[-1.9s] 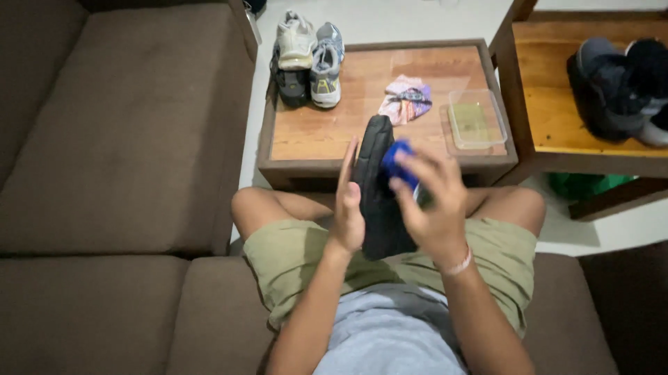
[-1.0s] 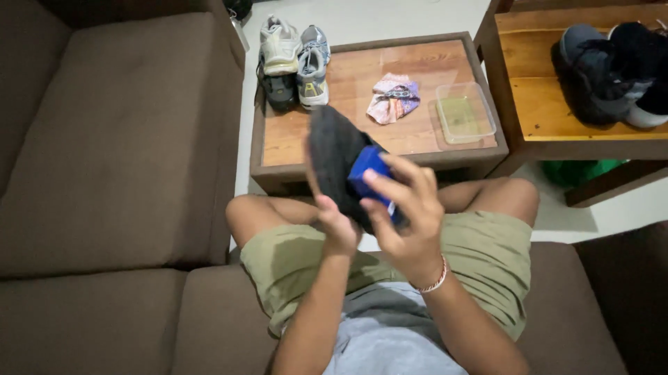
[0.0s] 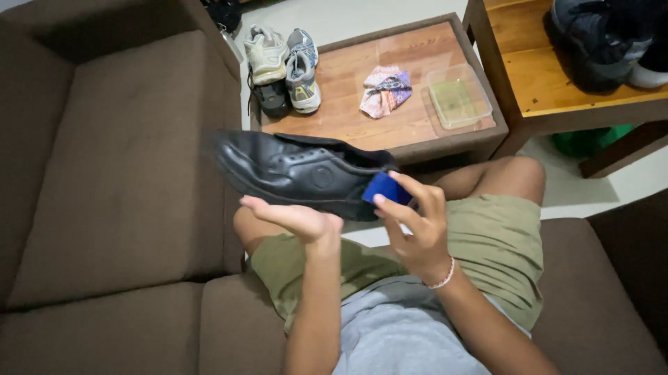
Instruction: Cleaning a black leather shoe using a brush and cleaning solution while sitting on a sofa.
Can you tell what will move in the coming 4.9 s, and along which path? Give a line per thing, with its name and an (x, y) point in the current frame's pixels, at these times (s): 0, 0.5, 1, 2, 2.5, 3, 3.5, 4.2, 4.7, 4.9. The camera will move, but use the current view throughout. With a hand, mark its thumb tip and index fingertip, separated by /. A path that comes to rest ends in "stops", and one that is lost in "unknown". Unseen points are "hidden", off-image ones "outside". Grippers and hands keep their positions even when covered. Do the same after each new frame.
black leather shoe: (308, 175) (313, 178) (305, 180) (326, 175) (338, 184) (336, 183) (321, 170) (311, 169) (344, 180) (363, 192)
blue shoe brush: (388, 191) (382, 193) (399, 188) (459, 84) (368, 157) (346, 174) (373, 207) (380, 212) (367, 166) (370, 144)
left hand: (246, 196)/(248, 190) (251, 199)/(258, 194) (234, 193)/(256, 173) (280, 162)/(320, 146) (306, 161)/(330, 160) (317, 156)/(309, 161) (298, 149)/(306, 154) (286, 142)/(280, 159) (324, 159)/(305, 147) (306, 173)/(342, 153)
right hand: (377, 208)/(370, 200) (374, 214)/(370, 207) (395, 203)/(403, 192) (453, 92)/(460, 70) (377, 167)/(369, 153) (352, 193)/(339, 177) (373, 222)/(362, 205) (378, 225)/(369, 208) (368, 182)/(357, 170) (371, 164)/(359, 147)

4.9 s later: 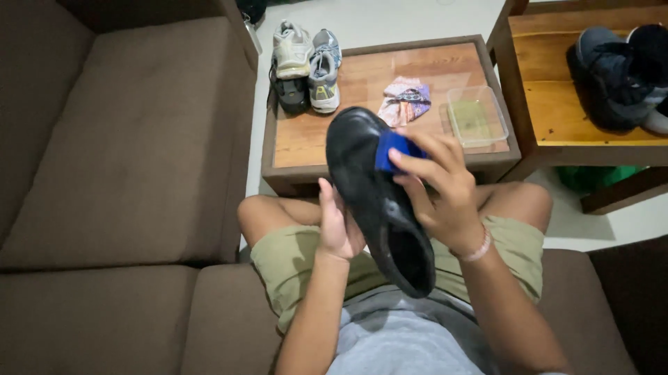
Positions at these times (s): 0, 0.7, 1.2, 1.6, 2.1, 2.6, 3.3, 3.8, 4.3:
black leather shoe: (378, 200) (395, 210) (370, 202) (371, 208) (373, 215) (377, 190) (362, 159) (333, 138) (313, 148)
blue shoe brush: (399, 154) (403, 142) (399, 174) (401, 159) (400, 163) (378, 158) (381, 157) (367, 182) (387, 195)
left hand: (324, 174)/(362, 158) (338, 169)/(383, 163) (320, 168)/(360, 154) (317, 169)/(358, 156) (336, 174)/(368, 157) (333, 162)/(351, 145) (329, 138)/(339, 118) (299, 129)/(305, 112) (255, 148)/(260, 136)
right hand: (396, 174)/(388, 155) (401, 161)/(392, 155) (397, 191)/(391, 174) (400, 179)/(399, 157) (403, 178)/(398, 161) (381, 180)/(369, 170) (379, 177)/(369, 159) (369, 198)/(362, 183) (377, 206)/(376, 192)

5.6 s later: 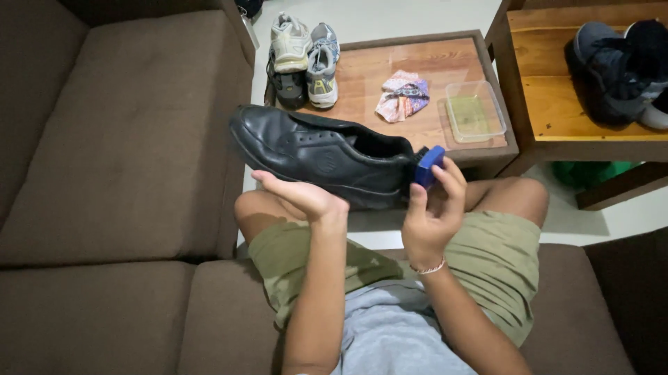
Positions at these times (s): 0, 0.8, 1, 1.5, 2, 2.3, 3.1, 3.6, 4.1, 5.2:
black leather shoe: (324, 158) (320, 157) (312, 156) (332, 174) (312, 160) (330, 167) (322, 159) (345, 162) (336, 157) (308, 163)
blue shoe brush: (427, 168) (426, 165) (410, 181) (396, 192) (394, 191) (392, 179) (431, 182) (376, 173) (364, 192) (466, 105)
left hand: (252, 170)/(263, 167) (244, 160)/(264, 141) (242, 163)/(261, 136) (257, 166)/(282, 127) (254, 160)/(286, 115) (265, 162)/(301, 118) (241, 173)/(258, 151) (283, 184)/(269, 177) (303, 183)/(305, 174) (256, 168)/(262, 151)
right hand: (411, 189)/(428, 172) (423, 188)/(434, 165) (410, 197)/(417, 175) (398, 217)/(391, 194) (398, 213)/(393, 192) (396, 201)/(394, 178) (418, 205)/(436, 184) (368, 192)/(365, 177) (361, 211)/(353, 199) (458, 112)/(463, 100)

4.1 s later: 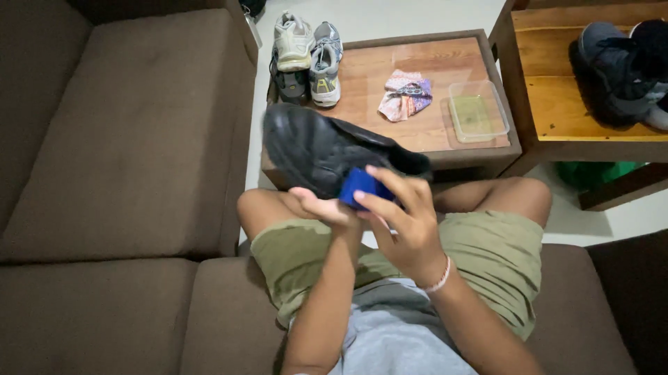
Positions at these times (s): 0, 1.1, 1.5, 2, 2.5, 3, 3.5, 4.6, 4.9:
black leather shoe: (339, 156) (311, 162) (319, 161) (375, 183) (367, 171) (362, 168) (366, 166) (350, 151) (335, 141)
blue shoe brush: (366, 191) (470, 105) (478, 83) (372, 138) (378, 153) (376, 172) (392, 144) (388, 179) (392, 193)
left hand: (306, 181)/(307, 172) (259, 166)/(265, 149) (269, 166)/(279, 154) (332, 162)/(362, 141) (323, 171)/(338, 147) (328, 164)/(333, 135) (332, 174)/(332, 126) (320, 164)/(312, 131) (298, 149)/(294, 132)
right hand: (363, 210)/(355, 197) (462, 112)/(468, 101) (469, 95)/(475, 84) (368, 164)/(366, 142) (382, 168)/(371, 154) (377, 181)/(368, 167) (377, 166)/(383, 139) (380, 193)/(379, 174) (383, 202)/(382, 187)

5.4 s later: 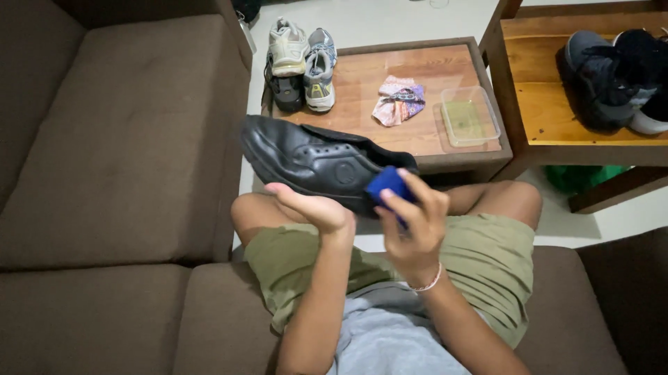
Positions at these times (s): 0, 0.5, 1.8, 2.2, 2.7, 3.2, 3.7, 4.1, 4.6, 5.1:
black leather shoe: (326, 167) (321, 170) (317, 185) (331, 182) (350, 194) (370, 200) (368, 199) (363, 190) (363, 182) (335, 161)
blue shoe brush: (391, 190) (404, 186) (380, 219) (382, 211) (384, 183) (400, 146) (365, 185) (368, 167) (374, 137) (346, 194)
left hand: (268, 172)/(263, 160) (249, 178)/(262, 161) (275, 159)/(318, 129) (290, 164)/(321, 135) (298, 172)/(325, 146) (322, 165)/(362, 147) (323, 170)/(365, 151) (321, 168)/(360, 149) (318, 158)/(351, 143) (300, 151)/(330, 141)
right hand: (380, 205)/(383, 190) (397, 203)/(405, 190) (378, 242)/(373, 225) (379, 231)/(375, 209) (381, 201)/(375, 184) (389, 167)/(372, 163) (374, 190)/(354, 190) (382, 176)/(358, 177) (371, 158)/(360, 154) (348, 201)/(339, 196)

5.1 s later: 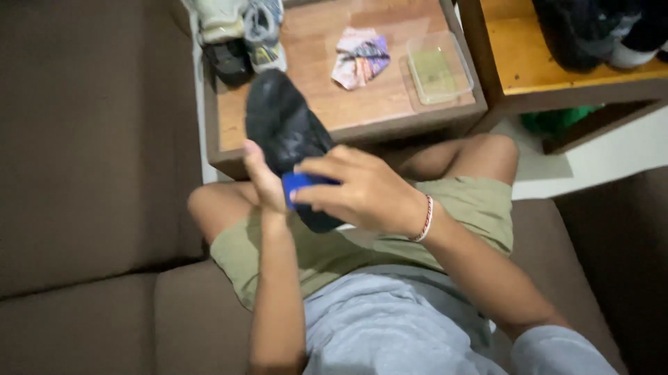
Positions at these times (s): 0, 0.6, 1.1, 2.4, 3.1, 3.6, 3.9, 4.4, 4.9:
black leather shoe: (292, 148) (304, 168) (322, 167) (325, 151) (319, 153) (323, 161) (320, 152) (298, 145) (277, 158)
blue shoe brush: (307, 191) (437, 57) (387, 51) (348, 103) (343, 141) (335, 156) (334, 155) (341, 195) (360, 214)
left hand: (246, 142)/(282, 123) (250, 144)/(280, 136) (271, 149)/(303, 140) (286, 175)/(266, 94) (286, 174)/(258, 98) (269, 155)/(261, 98) (269, 148)/(288, 103) (238, 126)/(262, 90) (216, 126)/(248, 102)
right hand: (310, 198)/(298, 194) (430, 64)/(438, 46) (380, 68)/(378, 45) (339, 134)/(344, 92) (337, 164)/(341, 129) (333, 184)/(322, 167) (332, 184)/(316, 173) (345, 208)/(328, 208) (363, 221)/(350, 219)

